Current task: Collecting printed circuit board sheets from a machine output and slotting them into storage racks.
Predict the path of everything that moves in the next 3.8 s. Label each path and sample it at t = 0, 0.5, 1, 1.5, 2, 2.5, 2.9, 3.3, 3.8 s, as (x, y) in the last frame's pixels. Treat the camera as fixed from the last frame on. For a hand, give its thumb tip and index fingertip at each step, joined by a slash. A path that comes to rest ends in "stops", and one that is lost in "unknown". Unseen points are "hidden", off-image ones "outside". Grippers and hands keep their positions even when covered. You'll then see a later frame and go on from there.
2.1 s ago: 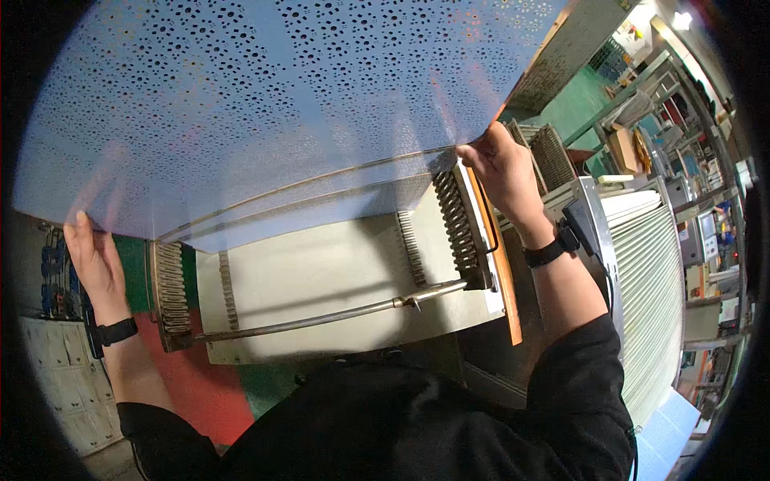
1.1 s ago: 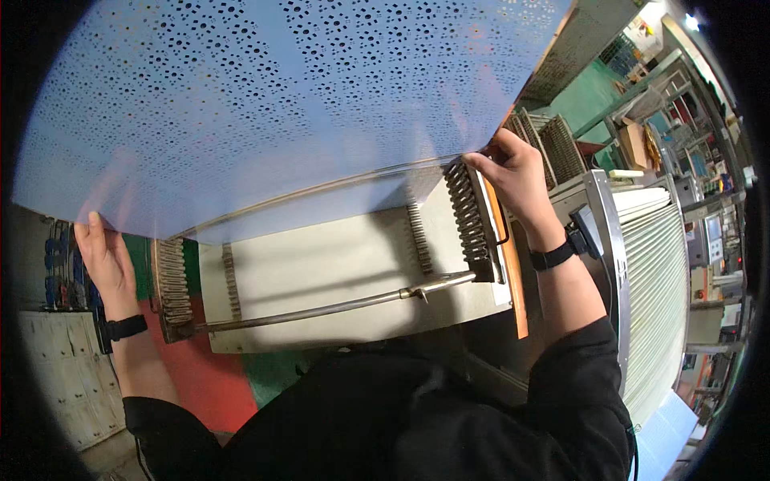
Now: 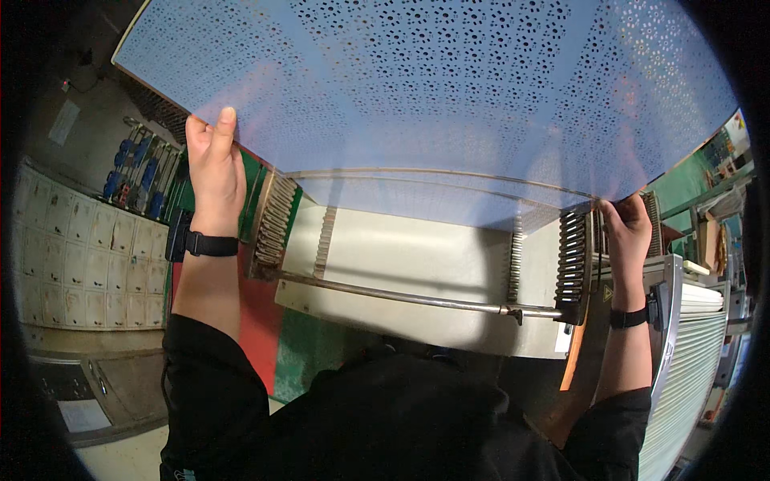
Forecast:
pair of blue perforated circuit board sheets: (433, 60) (441, 69) (471, 86) (475, 81) (442, 68) (452, 82) (503, 100) (521, 137) (521, 137)
left hand: (224, 110)/(221, 99) (238, 127)/(232, 112) (219, 134)/(219, 120) (224, 132)/(222, 122) (242, 125)/(231, 108) (235, 142)/(227, 129) (234, 142)/(218, 116) (152, 129)/(138, 104) (407, 20)/outside
right hand: (605, 202)/(609, 191) (601, 218)/(610, 209) (589, 209)/(596, 195) (590, 218)/(598, 206) (592, 223)/(603, 213) (602, 216)/(612, 202) (588, 222)/(596, 214) (567, 279)/(583, 261) (504, 323)/(507, 307)

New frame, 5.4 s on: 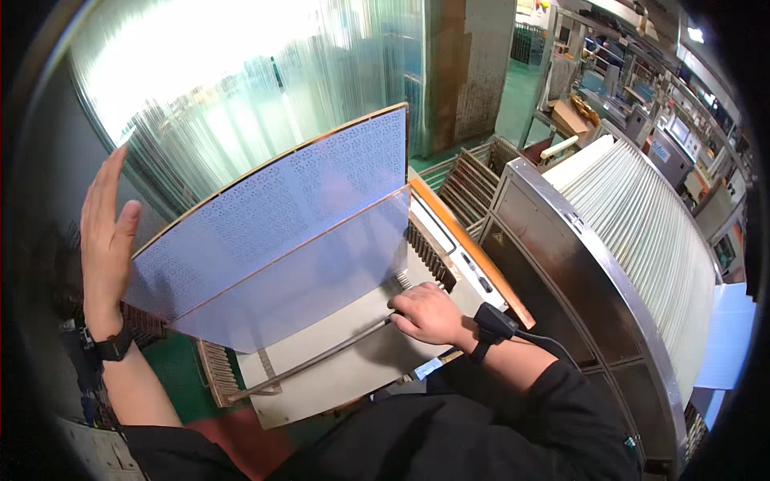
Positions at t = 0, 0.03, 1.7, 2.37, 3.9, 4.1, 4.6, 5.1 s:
pair of blue perforated circuit board sheets: (725, 337) (725, 337) (729, 350) (734, 340) (158, 298) (158, 262) (217, 220) (240, 215)
left hand: (146, 205)/(133, 161) (136, 211)/(123, 169) (466, 204)/(463, 162) (471, 240)/(478, 210) (59, 322)/(65, 292) (88, 311)/(96, 303) (107, 317)/(112, 304) (106, 318)/(112, 305)

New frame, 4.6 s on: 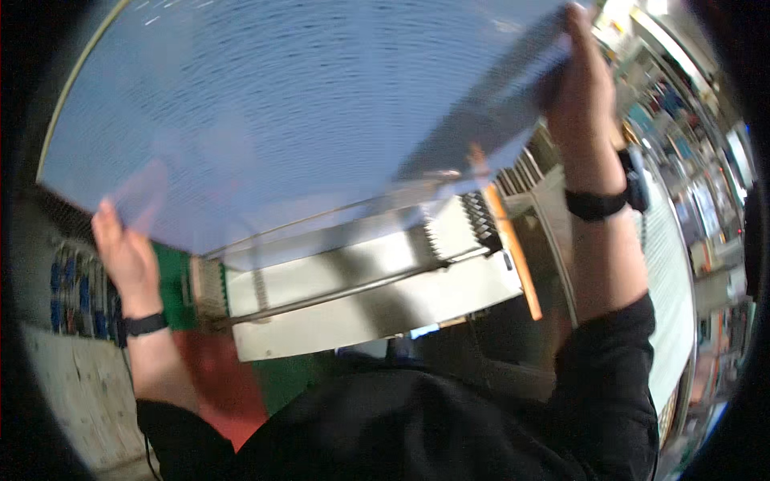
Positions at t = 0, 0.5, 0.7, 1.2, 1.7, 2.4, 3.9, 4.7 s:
pair of blue perforated circuit board sheets: (307, 102) (308, 112) (312, 111) (331, 118) (293, 137) (336, 218) stops
left hand: (103, 201)/(114, 186) (102, 202)/(113, 187) (105, 202)/(115, 185) (104, 219)/(103, 198) (134, 208)/(125, 188) (124, 147)/(108, 70) (353, 219)/(363, 160) (295, 420)/(275, 408)
right hand: (579, 17)/(545, 12) (565, 25)/(519, 24) (561, 36)/(513, 30) (552, 87)/(517, 72) (561, 113)/(531, 100) (551, 46)/(542, 11) (438, 277)/(425, 250) (448, 269)/(439, 252)

